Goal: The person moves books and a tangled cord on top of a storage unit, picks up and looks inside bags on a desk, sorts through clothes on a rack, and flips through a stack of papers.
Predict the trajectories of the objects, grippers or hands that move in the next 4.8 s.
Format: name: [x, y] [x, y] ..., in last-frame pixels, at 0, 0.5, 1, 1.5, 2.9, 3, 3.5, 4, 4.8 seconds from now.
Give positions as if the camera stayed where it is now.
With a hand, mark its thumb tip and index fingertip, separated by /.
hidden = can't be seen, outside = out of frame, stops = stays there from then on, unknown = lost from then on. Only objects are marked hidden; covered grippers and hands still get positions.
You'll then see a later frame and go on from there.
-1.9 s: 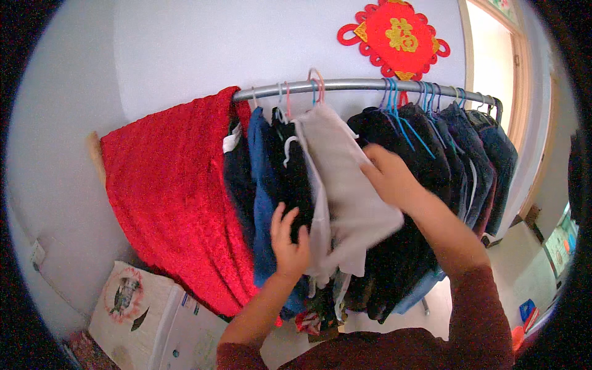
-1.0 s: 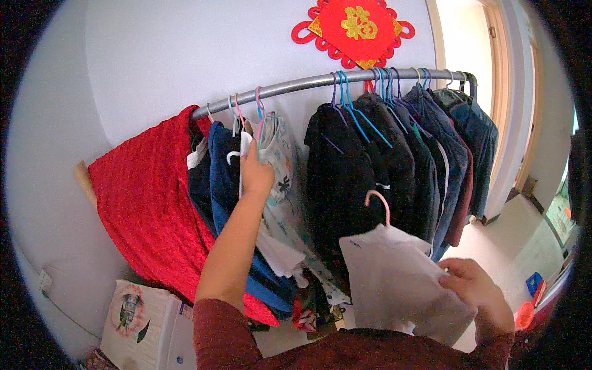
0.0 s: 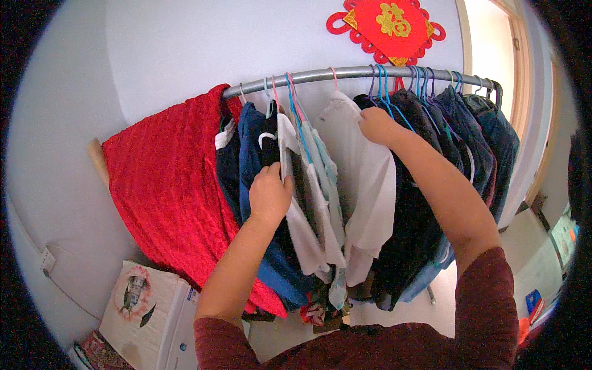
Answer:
white long-sleeve top with small logo on pink hanger: [363, 185] [351, 162] [351, 162] [360, 177] [303, 177] [299, 175] [319, 173] [319, 180] [355, 205]
white collared shirt on pink hanger: [298, 213] [308, 213] [335, 212] [421, 286] [411, 249] [403, 233] [358, 185] [400, 165] [400, 165]
pale patterned shirt on hanger: [331, 203] [331, 203] [331, 203] [331, 203] [276, 224] [274, 221] [320, 244] [319, 242] [308, 202]
pale mint top on pink hanger: [320, 199] [320, 199] [320, 199] [320, 199] [262, 197] [261, 194] [301, 204] [302, 201] [295, 204]
white garment on blue hanger: [319, 217] [319, 217] [319, 217] [319, 217] [254, 219] [251, 216] [289, 232] [302, 242] [285, 225]
black top with white trim on hanger: [269, 157] [269, 157] [269, 157] [269, 157] [269, 157] [269, 157] [269, 157] [269, 157] [264, 178]
left hand: [286, 178]/[280, 164] [297, 180]/[298, 175] [262, 183]/[262, 174] [361, 130]/[332, 108] [318, 231]/[324, 220] [321, 236]/[327, 226] [306, 173]/[302, 147] [302, 172]/[294, 148] [265, 210]/[258, 199]
right hand: [361, 122]/[363, 123] [279, 150]/[287, 143] [342, 186]/[334, 177] [502, 313]/[493, 296] [466, 232]/[451, 217] [441, 200]/[427, 192] [356, 123]/[358, 124] [305, 143]/[315, 123] [319, 169]/[331, 124]

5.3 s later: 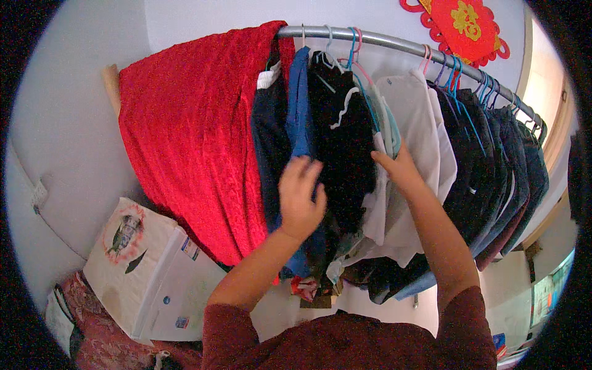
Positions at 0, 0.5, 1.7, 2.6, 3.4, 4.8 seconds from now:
red velvet cover cloth: [194, 139] [194, 139] [191, 106] [193, 111] stops
pale patterned shirt on hanger: [388, 143] [330, 173] [328, 152] [366, 118] stops
pale mint top on pink hanger: [379, 139] [326, 132] [327, 159] stops
white garment on blue hanger: [376, 203] [330, 207] [306, 191] [306, 191] [306, 191] hidden
black top with white trim on hanger: [340, 148] [308, 141] [298, 141] stops
blue garment on white hanger: [300, 139] [291, 159] [277, 146] [277, 146] [277, 146] [300, 107]
left hand: [318, 185]/[316, 162] [273, 166]/[275, 140] [193, 103]/[198, 91] [275, 78]/[281, 71] [316, 60]/[314, 62] [319, 162]/[300, 114]
right hand: [375, 154]/[389, 131] [321, 137]/[326, 111] [330, 60]/[345, 63] [309, 59]/[302, 63] [294, 67]/[291, 68] [325, 153]/[334, 112]

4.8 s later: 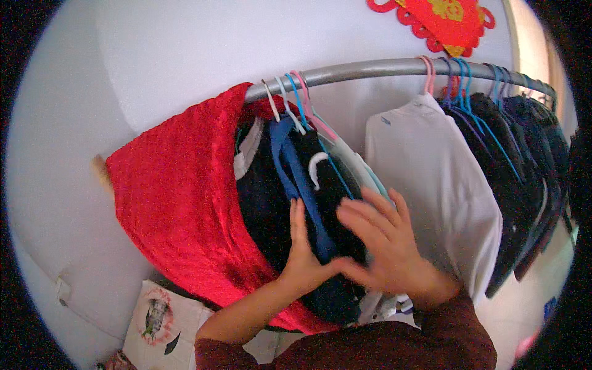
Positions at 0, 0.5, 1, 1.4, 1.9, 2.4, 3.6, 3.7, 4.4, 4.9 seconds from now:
red velvet cover cloth: [180, 208] [180, 208] [180, 208] [178, 213] [172, 187] [137, 157] [187, 176] [201, 177] [224, 194] [204, 192]
pale patterned shirt on hanger: [372, 185] [371, 308] [392, 241] [335, 265] [276, 249] [313, 219] [290, 213] [304, 216] [326, 311] [326, 311]
pale mint top on pink hanger: [352, 166] [404, 151] [382, 213] [323, 243] [228, 241] [252, 207] hidden hidden hidden hidden
white garment on blue hanger: hidden [336, 311] [348, 306] [299, 300] [269, 324] hidden hidden hidden hidden hidden
black top with white trim on hanger: [333, 199] [345, 224] [307, 255] [281, 243] [231, 160] [229, 184] hidden hidden hidden hidden
blue garment on white hanger: [298, 190] [270, 261] [249, 265] [249, 265] hidden hidden hidden hidden hidden hidden
left hand: [338, 251]/[301, 203] [253, 260]/[243, 227] [253, 279]/[236, 262] [235, 247]/[236, 239] [91, 100]/[113, 82] [67, 77]/[92, 65] [272, 289]/[258, 266] [278, 267]/[257, 242] [348, 265]/[337, 234] [327, 293]/[322, 266]
right hand: [345, 260]/[346, 212] [416, 182]/[419, 172] [407, 172]/[405, 156] [309, 199]/[310, 166] [232, 200]/[237, 168] [295, 76]/[297, 74] [222, 221]/[227, 205] [236, 222]/[238, 208] [337, 151]/[340, 140] [343, 242]/[353, 211]

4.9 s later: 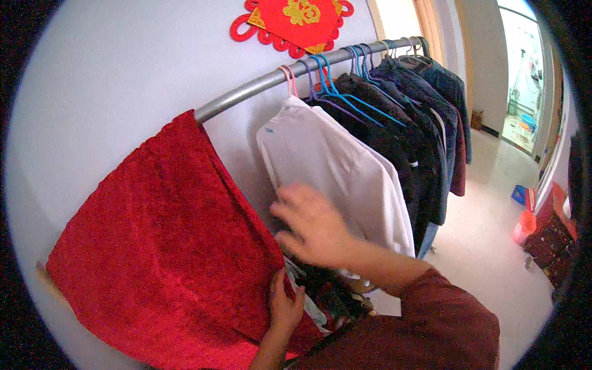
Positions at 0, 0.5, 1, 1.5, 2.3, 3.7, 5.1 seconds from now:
white long-sleeve top with small logo on pink hanger: [333, 176] [278, 172] [298, 196] [315, 216] [314, 177] [319, 190] [345, 213]
white collared shirt on pink hanger: hidden [304, 153] [323, 203] [347, 229] [363, 205] [377, 212] [377, 212]
red velvet cover cloth: [157, 254] [167, 247] [167, 247] [167, 247] [167, 247] [167, 247] [168, 273]
black trousers on blue hanger: [412, 162] [412, 162] [397, 181] [429, 183] [410, 329] [299, 249] [320, 244]
left hand: [301, 289]/[283, 270] [317, 250]/[295, 230] [332, 200]/[289, 169] [328, 189]/[297, 151] [334, 169]/[322, 160] [271, 219]/[258, 202] [271, 298]/[263, 296]
right hand: [285, 233]/[279, 205] [305, 197]/[302, 167] [355, 121]/[358, 116] [413, 100]/[420, 107] [488, 346]/[483, 340] [309, 143]/[297, 122] [466, 354]/[464, 355]

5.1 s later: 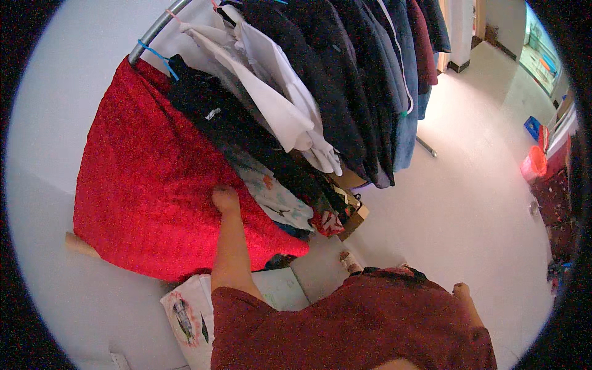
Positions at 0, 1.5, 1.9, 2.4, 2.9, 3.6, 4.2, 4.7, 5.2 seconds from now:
red velvet cover cloth: [153, 180] [168, 189] [176, 196] [176, 196] [176, 196] [176, 196] [176, 196] hidden hidden
left hand: [237, 187]/[232, 186] [318, 242]/[318, 233] [345, 266]/[344, 261] [371, 240]/[369, 236] [410, 191]/[409, 187] [495, 236]/[494, 233] [536, 261]/[536, 260] [530, 313]/[530, 310] [533, 313]/[533, 308]
right hand: [453, 289]/[452, 290] [442, 275]/[442, 277] [461, 275]/[460, 275] [465, 279]/[463, 279] [430, 297]/[421, 301] [458, 333]/[454, 333] [476, 345]/[470, 344] outside unknown

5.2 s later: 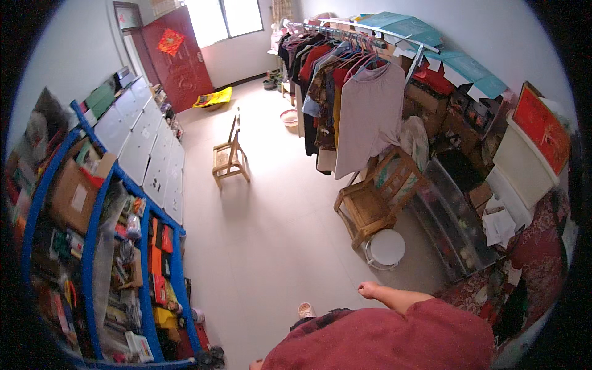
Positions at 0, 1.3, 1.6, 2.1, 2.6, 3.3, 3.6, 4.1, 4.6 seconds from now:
left hand: [266, 359]/[263, 360] [227, 199]/[227, 201] [233, 160]/[232, 160] [237, 143]/[231, 139] [239, 139]/[239, 141] [230, 130]/[230, 133] [219, 118]/[219, 121] [228, 95]/[228, 97] [229, 97]/[228, 99]
right hand: [357, 291]/[357, 290] [293, 163]/[296, 165] [289, 146]/[292, 149] [271, 105]/[272, 108] [278, 105]/[279, 108] [267, 96]/[268, 99] [263, 93]/[264, 95] [267, 89]/[268, 91] [268, 80]/[269, 82]

